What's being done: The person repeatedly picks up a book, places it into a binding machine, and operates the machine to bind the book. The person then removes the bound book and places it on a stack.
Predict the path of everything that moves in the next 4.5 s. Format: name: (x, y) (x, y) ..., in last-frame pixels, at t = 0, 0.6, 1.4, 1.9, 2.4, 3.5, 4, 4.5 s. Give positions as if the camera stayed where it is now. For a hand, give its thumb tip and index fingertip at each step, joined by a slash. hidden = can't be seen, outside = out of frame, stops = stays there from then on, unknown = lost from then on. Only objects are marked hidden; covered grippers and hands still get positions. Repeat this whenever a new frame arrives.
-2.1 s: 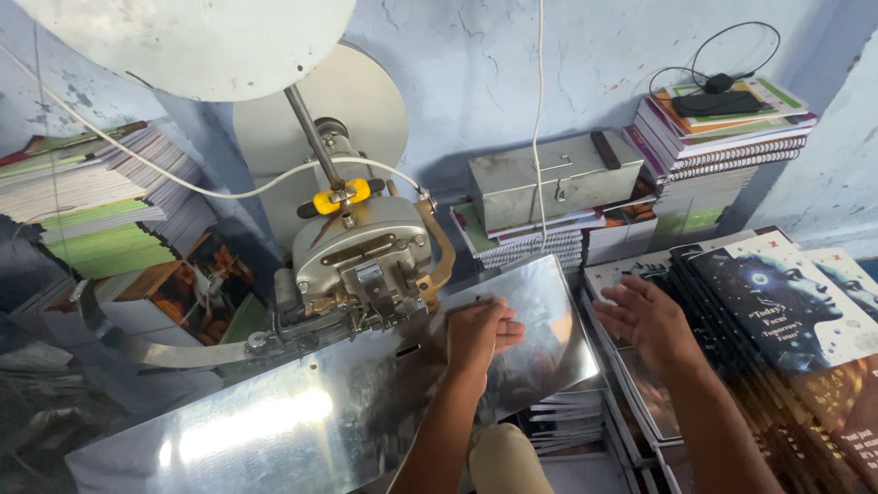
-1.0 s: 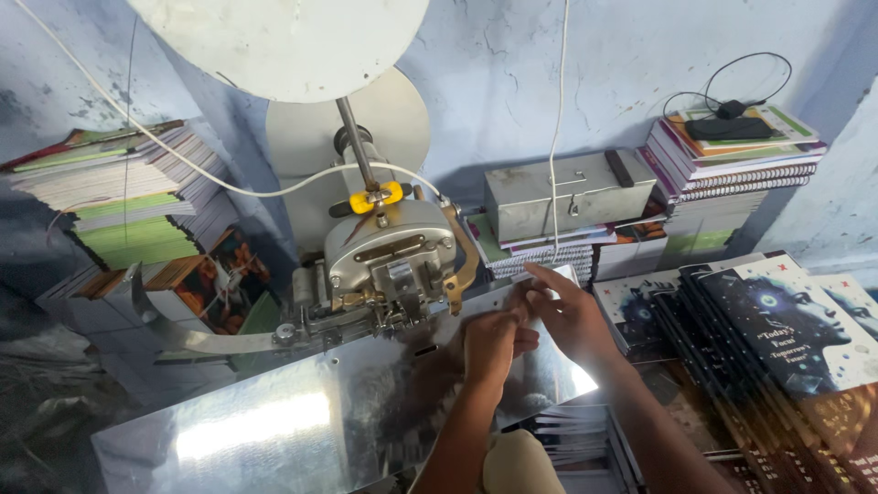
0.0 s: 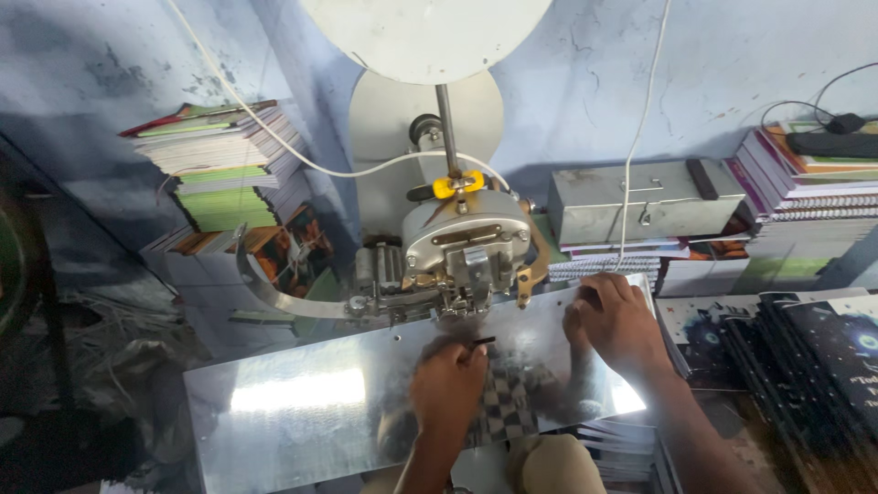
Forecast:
left hand: (484, 352)/(468, 369) (440, 369)/(411, 372) (400, 377)/(348, 352) (337, 395)/(341, 361) (313, 398)/(304, 371) (307, 411)/(293, 377) (121, 437)/(74, 403) outside
right hand: (582, 307)/(588, 281) (581, 308)/(586, 281) (546, 332)/(551, 301) (458, 382)/(438, 346) (373, 388)/(357, 356) (330, 388)/(310, 342) (327, 389)/(308, 342) (326, 394)/(307, 348)

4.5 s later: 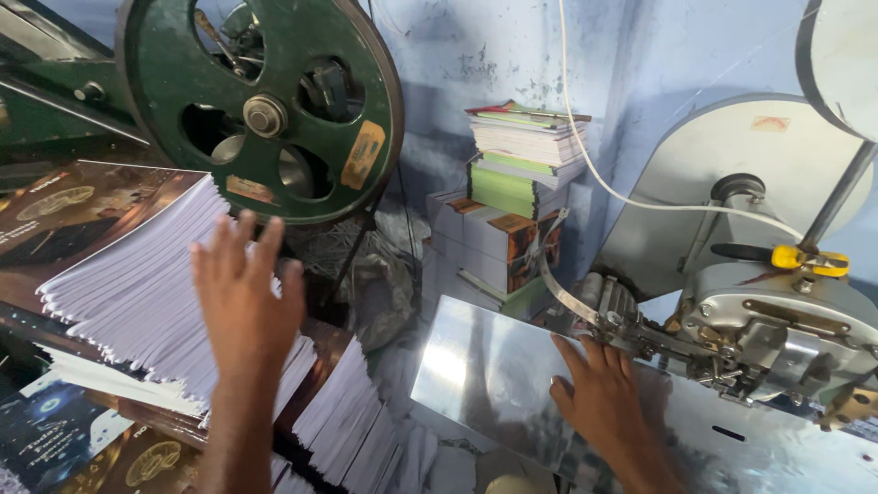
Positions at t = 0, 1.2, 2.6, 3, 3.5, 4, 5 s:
brown noteX notebook: (85, 222) (53, 224) (59, 256) (75, 272) (124, 282) (274, 312) (490, 386)
left hand: (295, 264)/(277, 221) (117, 282)/(76, 261) (194, 337)/(209, 297) (237, 351)/(246, 320) (279, 372)/(285, 349) (315, 393)/(323, 352) (460, 399)/(462, 372)
right hand: (553, 382)/(559, 335) (551, 383)/(555, 333) (393, 324)/(390, 319) (305, 290)/(275, 316) (303, 317)/(303, 305) (405, 344)/(398, 322) (581, 425)/(569, 388)

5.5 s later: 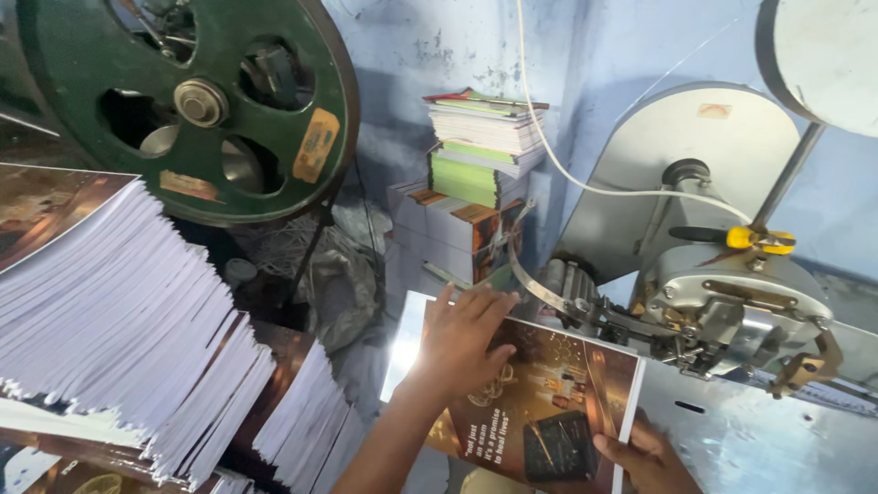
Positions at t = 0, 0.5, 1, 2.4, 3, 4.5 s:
brown noteX notebook: (521, 401) (544, 399) (547, 397) (547, 405) (544, 405) (435, 398)
left hand: (509, 352)/(512, 294) (528, 357)/(538, 319) (527, 353)/(536, 327) (472, 346)/(465, 328) (459, 399)/(469, 378) (362, 406)/(368, 387)
right hand: (599, 439)/(590, 401) (623, 446)/(615, 409) (624, 442)/(615, 413) (630, 445)/(621, 417) (631, 445)/(622, 414) (552, 478)/(536, 450)

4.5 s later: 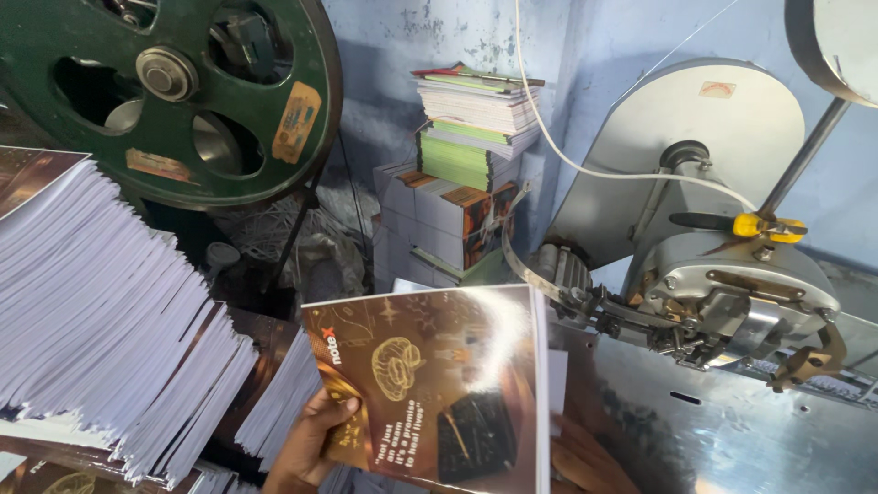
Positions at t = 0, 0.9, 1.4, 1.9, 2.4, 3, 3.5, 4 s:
brown noteX notebook: (431, 391) (383, 336) (398, 340) (414, 349) (432, 348) (444, 354) (471, 361) (485, 372)
left hand: (355, 401)/(361, 381) (223, 367)/(301, 349) (298, 344)/(306, 330) (351, 281)/(352, 279) (376, 275)/(368, 265) (390, 277)/(374, 262) (410, 291)/(393, 274) (430, 299)/(416, 276)
right hand: (551, 472)/(535, 443) (473, 426)/(456, 404) (486, 378)/(470, 364) (511, 336)/(503, 332) (511, 320)/(510, 321) (518, 328)/(544, 350) (543, 337)/(569, 361) (571, 345)/(595, 375)

